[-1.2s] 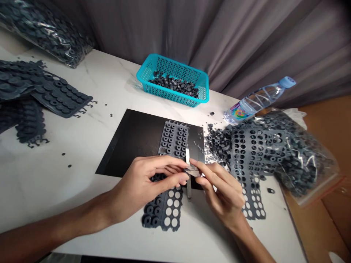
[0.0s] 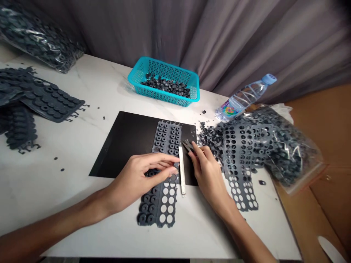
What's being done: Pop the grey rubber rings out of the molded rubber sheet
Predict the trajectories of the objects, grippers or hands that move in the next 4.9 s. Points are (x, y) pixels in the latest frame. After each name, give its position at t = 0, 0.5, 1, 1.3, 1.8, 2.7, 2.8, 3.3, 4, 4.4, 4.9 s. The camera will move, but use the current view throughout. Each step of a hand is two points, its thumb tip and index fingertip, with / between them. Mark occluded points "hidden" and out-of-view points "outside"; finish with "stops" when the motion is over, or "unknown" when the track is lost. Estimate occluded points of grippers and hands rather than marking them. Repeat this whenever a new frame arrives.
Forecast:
pink-handled thread snips: (190, 148) (191, 163) (190, 162) (190, 162) (193, 152) (185, 125) (183, 123) (179, 112) (183, 115) stops
white-handled craft knife: (182, 169) (182, 169) (182, 169) (182, 169) (182, 169) (182, 169) (182, 169) (182, 169) (178, 165) (186, 165) (199, 144)
grey molded rubber ring sheet: (163, 172) (163, 171) (159, 169) (159, 169) (159, 169) (159, 169) (159, 169) (159, 169) (159, 169) (159, 169) (156, 170)
left hand: (176, 169)/(179, 162) (175, 168)/(173, 153) (171, 161)/(170, 147) (161, 152)/(164, 143) (165, 159)/(170, 146) (162, 155)/(166, 145) (162, 155)/(166, 145) (162, 153)/(166, 149) (163, 153)/(167, 149) (167, 152)/(172, 148) (166, 156)/(172, 151)
right hand: (192, 154)/(191, 143) (185, 166)/(179, 153) (207, 147)/(201, 144) (219, 145)/(215, 137) (196, 153)/(192, 146) (185, 126)/(186, 124) (184, 125)/(185, 123) (182, 112)/(179, 111) (179, 166)/(176, 141) (184, 157)/(181, 141) (206, 143)/(193, 132)

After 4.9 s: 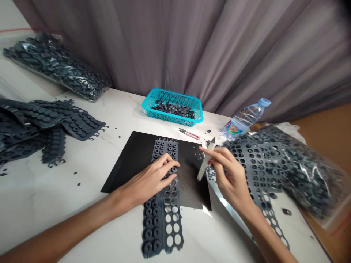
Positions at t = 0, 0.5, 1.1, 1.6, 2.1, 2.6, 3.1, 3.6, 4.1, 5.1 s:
white-handled craft knife: (206, 161) (214, 179) (211, 186) (208, 185) (208, 186) (208, 186) (208, 184) (208, 182) (206, 177) (209, 183)
left hand: (174, 174)/(180, 169) (173, 177)/(179, 172) (173, 173)/(179, 172) (173, 173)/(179, 172) (173, 176)/(179, 177) (173, 173)/(179, 176) (174, 173)/(181, 172) stops
right hand: (213, 160)/(200, 150) (201, 161)/(190, 163) (186, 176)/(186, 176) (183, 175)/(183, 178) (183, 175)/(183, 179) (183, 176)/(184, 179) (184, 176)/(184, 178) (182, 172)/(180, 176) (184, 174)/(180, 180) (183, 173)/(185, 176)

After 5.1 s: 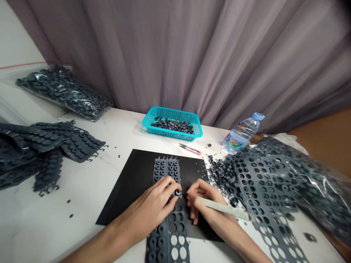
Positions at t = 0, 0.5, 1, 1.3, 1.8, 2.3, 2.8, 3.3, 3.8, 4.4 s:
white-handled craft knife: (218, 206) (219, 211) (217, 214) (217, 214) (216, 213) (217, 206) (215, 207) (215, 207) (215, 208) (215, 198)

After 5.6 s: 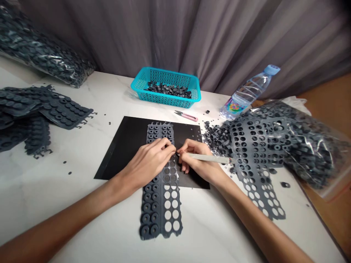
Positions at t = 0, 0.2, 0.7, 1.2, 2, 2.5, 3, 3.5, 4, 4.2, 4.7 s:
white-handled craft knife: (205, 157) (204, 159) (208, 155) (206, 158) (205, 157) (203, 158) (217, 153) (196, 173) (194, 167) (196, 162) (186, 166)
grey molded rubber ring sheet: (161, 173) (161, 173) (161, 173) (160, 173) (160, 173) (160, 174) (164, 168) (167, 173) (167, 173) (171, 171) (170, 170)
left hand: (171, 153)/(174, 153) (171, 151)/(173, 153) (169, 154)/(174, 151) (168, 154)/(174, 151) (168, 154)/(174, 151) (170, 154)/(173, 154) (166, 139)/(167, 138) (175, 151)/(178, 150) (173, 150)/(178, 148) (173, 151)/(180, 147) (166, 143)/(165, 138)
right hand: (179, 155)/(182, 155) (179, 155)/(181, 155) (181, 151)/(181, 155) (179, 154)/(180, 152) (180, 154)/(181, 153) (177, 155)/(181, 156) (192, 140)/(192, 146) (186, 150)/(185, 163) (177, 154)/(178, 153) (180, 152)/(181, 150) (184, 152)/(180, 148)

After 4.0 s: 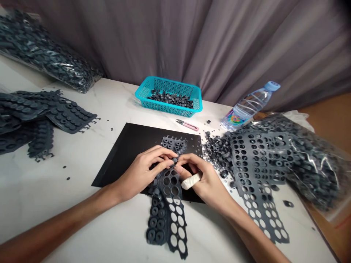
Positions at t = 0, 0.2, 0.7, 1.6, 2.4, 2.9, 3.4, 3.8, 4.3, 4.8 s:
white-handled craft knife: (194, 180) (195, 175) (186, 178) (200, 189) (184, 187) (202, 175) (197, 186) (199, 176) (198, 169) (205, 175)
grey molded rubber ring sheet: (166, 185) (169, 183) (169, 182) (165, 181) (165, 180) (166, 174) (166, 177) stops
left hand: (173, 161)/(178, 159) (173, 162)/(180, 158) (166, 153)/(166, 148) (170, 161)/(169, 153) (165, 163)/(169, 146) (167, 155)/(154, 127) (169, 158)/(169, 152) (172, 155)/(172, 139) (165, 154)/(155, 137) (171, 163)/(175, 156)
right hand: (177, 165)/(178, 164) (179, 164)/(181, 161) (184, 163)/(180, 159) (187, 162)/(187, 158) (182, 167)/(181, 168) (190, 158)/(191, 163) (188, 163)/(184, 157) (187, 158)/(184, 154) (197, 152)/(190, 153) (179, 164)/(179, 167)

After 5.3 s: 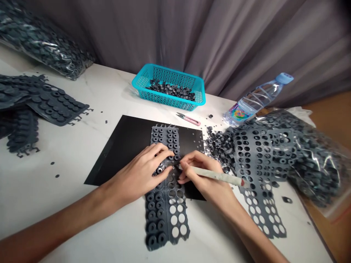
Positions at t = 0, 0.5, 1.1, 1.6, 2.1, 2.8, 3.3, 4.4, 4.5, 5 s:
white-handled craft knife: (212, 175) (216, 170) (208, 178) (207, 177) (202, 177) (219, 163) (211, 169) (216, 167) (214, 168) (213, 174)
small grey rubber ring: (169, 161) (169, 159) (170, 159) (170, 158) (163, 141) (170, 155) (168, 125) hidden hidden hidden
left hand: (170, 165)/(176, 157) (168, 160)/(175, 159) (168, 159)/(174, 158) (168, 160)/(174, 158) (161, 137)/(164, 138) (166, 152)/(172, 152) (169, 121)/(172, 120) (171, 164)/(175, 160) (172, 161)/(176, 160) (168, 161)/(177, 162)
right hand: (182, 163)/(183, 165) (185, 158)/(184, 163) (180, 164)/(180, 164) (180, 163)/(180, 165) (180, 166)/(183, 171) (194, 148)/(194, 150) (196, 146)/(194, 147) (188, 158)/(188, 160) (186, 161)/(187, 161) (184, 165)/(183, 165)

